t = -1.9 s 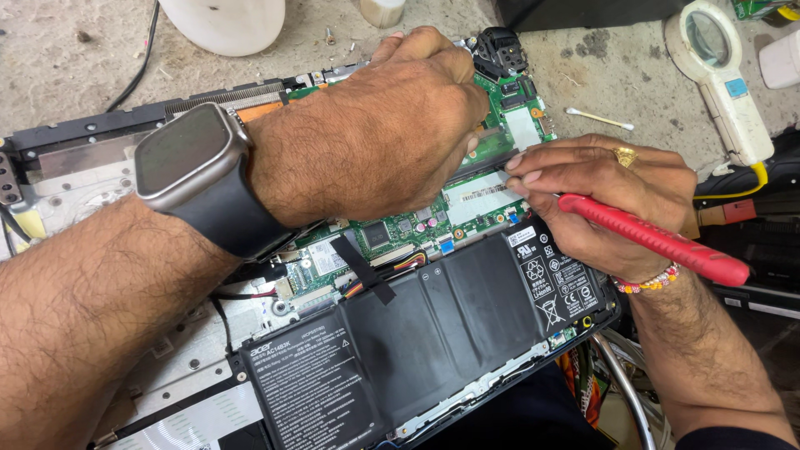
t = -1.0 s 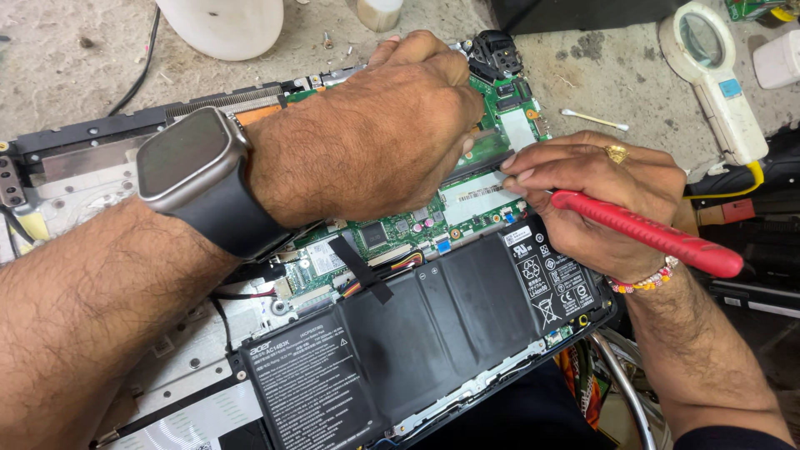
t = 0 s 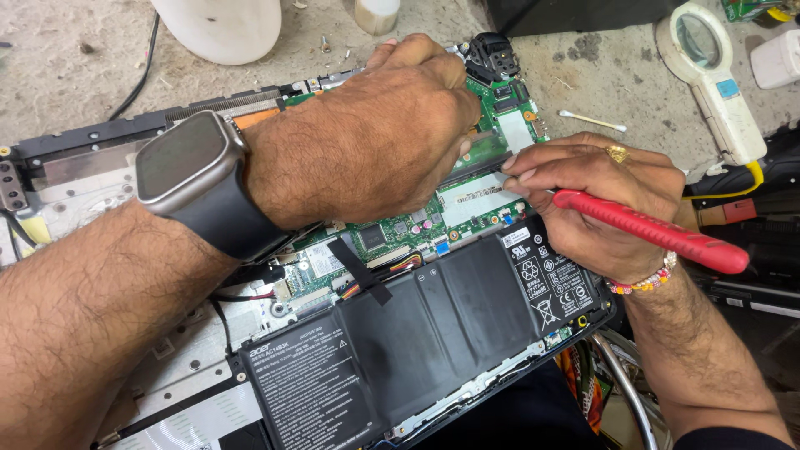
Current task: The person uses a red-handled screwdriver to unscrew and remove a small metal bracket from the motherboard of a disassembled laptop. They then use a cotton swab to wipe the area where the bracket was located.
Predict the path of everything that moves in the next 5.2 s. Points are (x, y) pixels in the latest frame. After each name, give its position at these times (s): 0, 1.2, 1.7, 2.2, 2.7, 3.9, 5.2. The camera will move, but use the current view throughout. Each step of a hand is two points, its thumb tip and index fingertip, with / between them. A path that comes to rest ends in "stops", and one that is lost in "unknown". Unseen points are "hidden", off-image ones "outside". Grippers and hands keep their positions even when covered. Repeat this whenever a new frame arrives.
red-handled scalpel: (629, 222) (626, 228) (620, 229) (618, 228) (619, 226) (622, 227) (699, 219)
left hand: (461, 148)/(460, 123) (457, 149)/(455, 127) (457, 150)/(455, 128) (457, 150)/(455, 128) (457, 152)/(453, 129) (458, 152)/(451, 130) (486, 153)/(478, 125)
right hand: (503, 176)/(530, 174) (497, 185)/(526, 182) (497, 184)/(524, 183) (497, 185)/(526, 185) (498, 187)/(523, 183) (497, 187)/(523, 187) (643, 159)/(652, 158)

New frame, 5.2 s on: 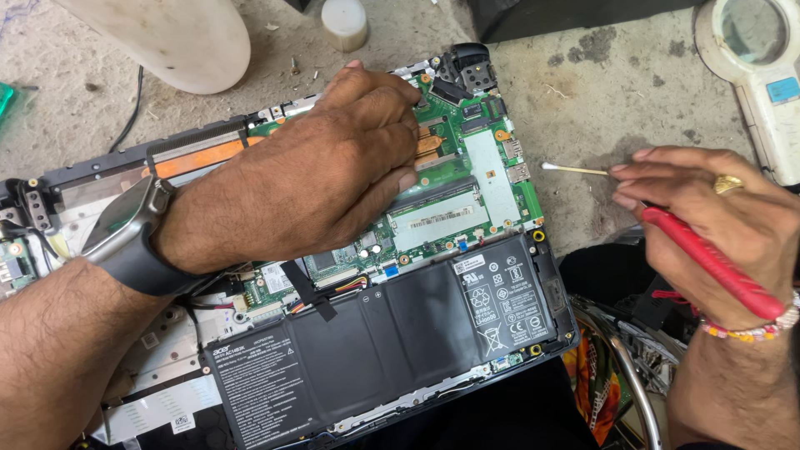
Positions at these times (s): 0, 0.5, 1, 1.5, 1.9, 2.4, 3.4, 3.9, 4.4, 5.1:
red-handled scalpel: (698, 251) (627, 89) (625, 74) stops
cotton swab: (585, 171) (585, 171) (591, 163) (549, 207) (494, 203) (481, 205) (642, 178) (647, 175) (651, 172) (522, 195)
left hand: (413, 187)/(414, 155) (420, 178)/(415, 153) (414, 183)/(412, 157) (409, 184)/(405, 160) (410, 185)/(402, 156) (408, 183)/(403, 152) (394, 186)/(405, 149) (404, 143)/(401, 144) (397, 185)/(402, 148) (409, 177)/(411, 148)
right hand: (631, 179)/(635, 181) (689, 115)/(690, 100) (611, 165)/(624, 163) (514, 207)/(529, 187) (467, 195)/(473, 193) (457, 198)/(465, 193) (612, 167)/(636, 164) (611, 188)/(630, 188) (616, 163)/(637, 161) (490, 195)/(506, 180)

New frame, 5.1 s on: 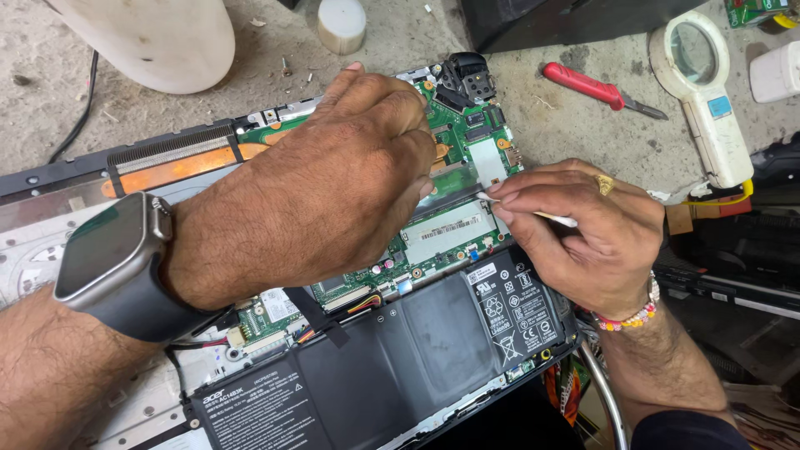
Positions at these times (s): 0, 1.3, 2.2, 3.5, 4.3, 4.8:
red-handled scalpel: (600, 91) (600, 91) (600, 91) (575, 112) (696, 211) (671, 253)
cotton swab: (531, 210) (516, 210) (612, 168) (594, 162) stops
metal scalpel blade: (650, 111) (650, 111) (650, 111) hidden (612, 189) (613, 206)
left hand: (421, 193)/(419, 163) (428, 198)/(424, 173) (431, 233)/(419, 218) (449, 223)/(428, 212) (453, 207)/(429, 197) (453, 204)/(430, 194)
right hand: (497, 209)/(516, 196) (506, 209)/(515, 203) (603, 189)/(635, 165) (587, 131)/(595, 114) (658, 209)/(672, 198) (646, 245)/(657, 234)

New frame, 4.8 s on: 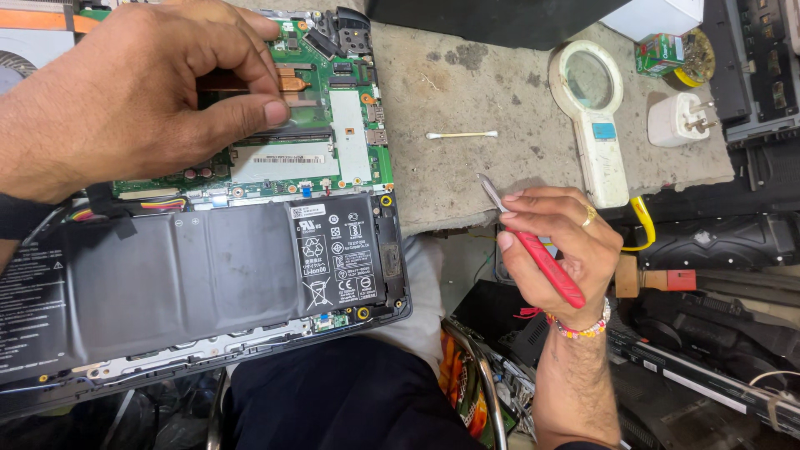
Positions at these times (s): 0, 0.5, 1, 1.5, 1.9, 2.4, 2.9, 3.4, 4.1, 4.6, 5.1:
red-handled scalpel: (531, 246) (596, 207) (572, 208) (510, 226) (480, 213) (471, 189) (466, 197) (439, 241) (432, 238) (441, 237) (488, 237)
metal scalpel blade: (490, 191) (511, 159) (498, 180) (459, 184) (457, 181) (455, 121) (455, 130) (440, 140) (430, 144) (436, 137) (494, 99)
left hand: (276, 119)/(255, 105) (308, 149)/(302, 75) (491, 198)/(470, 183) (454, 177)/(438, 190) (454, 172)/(439, 199) (457, 160)/(447, 169) (444, 147)/(440, 183) (426, 140)/(415, 191) (419, 150)/(399, 211) (430, 153)/(411, 193) (512, 61)/(482, 83)
right hand: (505, 231)/(510, 216) (578, 201)/(582, 182) (585, 228)/(574, 186) (503, 238)/(489, 196) (487, 218)/(466, 212) (462, 196)/(481, 162) (451, 200)/(475, 168) (432, 205)/(454, 152) (442, 189)/(428, 182) (446, 180)/(436, 194) (496, 189)/(484, 208)

